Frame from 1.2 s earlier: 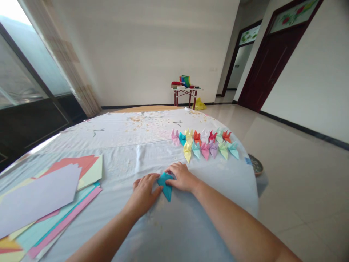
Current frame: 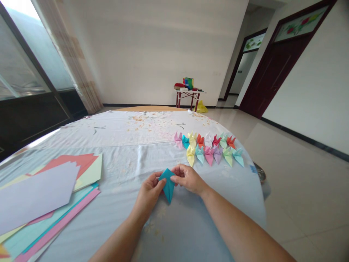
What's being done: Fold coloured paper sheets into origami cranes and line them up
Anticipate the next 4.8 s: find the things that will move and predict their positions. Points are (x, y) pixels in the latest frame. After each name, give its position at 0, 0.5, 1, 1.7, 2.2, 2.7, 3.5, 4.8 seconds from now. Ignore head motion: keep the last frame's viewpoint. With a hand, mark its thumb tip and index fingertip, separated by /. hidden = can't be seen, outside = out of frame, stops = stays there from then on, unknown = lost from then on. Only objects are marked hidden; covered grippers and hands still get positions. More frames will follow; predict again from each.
right hand: (171, 180)/(171, 175) (171, 179)/(170, 176) (174, 178)/(172, 177) (172, 177)/(172, 177) (173, 175)/(173, 179) (170, 178)/(171, 178) (175, 172)/(174, 176) (176, 169)/(174, 173)

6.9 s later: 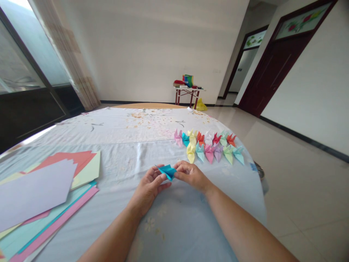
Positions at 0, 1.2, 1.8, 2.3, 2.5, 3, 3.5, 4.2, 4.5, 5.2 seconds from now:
blue folded origami paper: (168, 172) (171, 180) (173, 188) (173, 183) (169, 180) (163, 180) (165, 181) (166, 185) (168, 190) (170, 191)
left hand: (165, 174)/(164, 167) (172, 178)/(171, 175) (173, 180)/(174, 183) (171, 178)/(171, 179) (167, 175)/(166, 172) (167, 173)/(165, 174) (169, 175)/(168, 180) (171, 180)/(170, 181) (172, 185)/(171, 183) (173, 188)/(172, 186)
right hand: (175, 176)/(175, 177) (177, 170)/(175, 169) (173, 174)/(173, 171) (185, 159)/(179, 161) (178, 165)/(174, 168) (176, 169)/(170, 173) (172, 177)/(172, 172) (172, 182)/(170, 175) (171, 179)/(169, 175) (172, 177)/(172, 176)

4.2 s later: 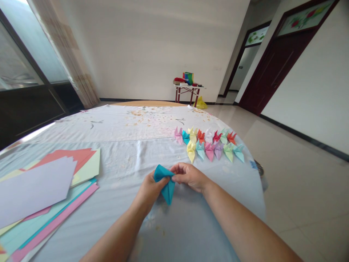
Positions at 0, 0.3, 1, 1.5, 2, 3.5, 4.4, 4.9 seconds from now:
blue folded origami paper: (166, 182) (168, 187) (170, 188) (172, 189) (171, 189) (171, 189) (169, 175) (172, 173)
left hand: (172, 177)/(170, 178) (172, 183)/(172, 181) (173, 185)/(173, 183) (174, 186)/(172, 186) (175, 186)/(173, 187) (174, 186)/(172, 186) (166, 169)/(171, 171) (167, 170)/(172, 171)
right hand: (172, 180)/(170, 173) (171, 176)/(170, 172) (172, 174)/(172, 173) (172, 172)/(173, 170) (174, 171)/(173, 170) (174, 169)/(174, 168) (172, 173)/(174, 173) (174, 170)/(176, 171)

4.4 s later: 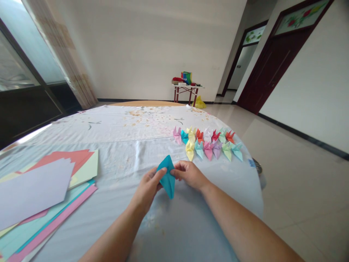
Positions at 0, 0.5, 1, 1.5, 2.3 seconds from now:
blue folded origami paper: (168, 175) (170, 173) (169, 176) (168, 185) (169, 179)
left hand: (164, 169)/(170, 171) (165, 170)/(171, 170) (166, 172)/(168, 177) (165, 179)/(162, 179) (167, 187)/(166, 184)
right hand: (171, 173)/(172, 173) (173, 170)/(175, 171) (172, 172)/(175, 174) (171, 180)/(176, 182) (170, 172)/(172, 171)

